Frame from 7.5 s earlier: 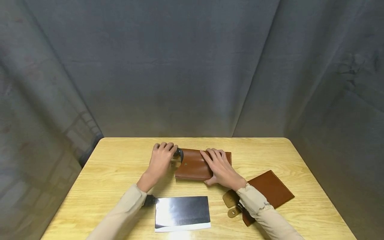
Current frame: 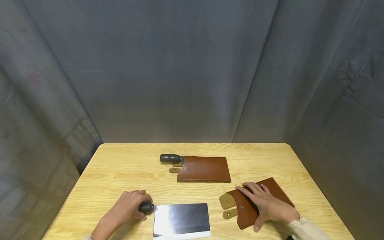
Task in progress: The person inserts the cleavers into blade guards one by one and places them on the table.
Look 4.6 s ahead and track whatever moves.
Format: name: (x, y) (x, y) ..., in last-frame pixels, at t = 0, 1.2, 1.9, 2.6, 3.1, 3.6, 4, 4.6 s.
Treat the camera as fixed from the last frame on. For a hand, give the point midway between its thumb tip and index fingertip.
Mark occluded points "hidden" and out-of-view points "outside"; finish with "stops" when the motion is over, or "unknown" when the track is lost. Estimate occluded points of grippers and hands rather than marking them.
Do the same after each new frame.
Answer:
steel cleaver with black handle: (175, 219) (178, 202) (184, 196) (186, 193) (186, 193) (186, 196) (187, 197) (192, 201)
brown leather blade guard: (261, 204) (254, 199) (251, 198) (247, 197) (246, 197) (246, 199) (247, 199) (244, 201)
left hand: (149, 215) (155, 193) (160, 186) (162, 185) (162, 185) (162, 188) (164, 190) (169, 191)
right hand: (248, 209) (243, 202) (238, 200) (234, 198) (233, 198) (232, 200) (232, 202) (229, 204)

